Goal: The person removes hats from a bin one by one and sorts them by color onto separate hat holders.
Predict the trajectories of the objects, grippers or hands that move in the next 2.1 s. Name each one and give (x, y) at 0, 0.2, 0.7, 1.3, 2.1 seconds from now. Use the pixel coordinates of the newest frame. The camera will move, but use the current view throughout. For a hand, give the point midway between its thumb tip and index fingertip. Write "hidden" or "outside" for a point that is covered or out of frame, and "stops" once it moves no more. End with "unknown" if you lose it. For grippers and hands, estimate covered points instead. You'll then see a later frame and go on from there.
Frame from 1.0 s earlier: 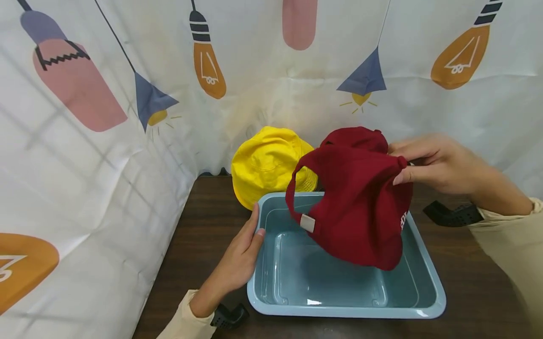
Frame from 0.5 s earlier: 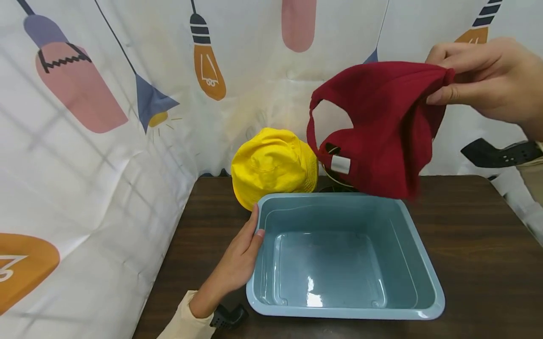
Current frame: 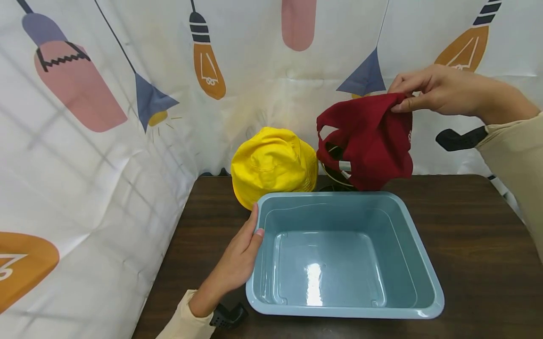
dark red baseball cap: (370, 141) (362, 148) (361, 153) (362, 153) (367, 154)
left hand: (252, 218) (252, 217) (251, 218) (260, 200) (345, 124)
right hand: (386, 106) (374, 117) (367, 126) (380, 120) (386, 136)

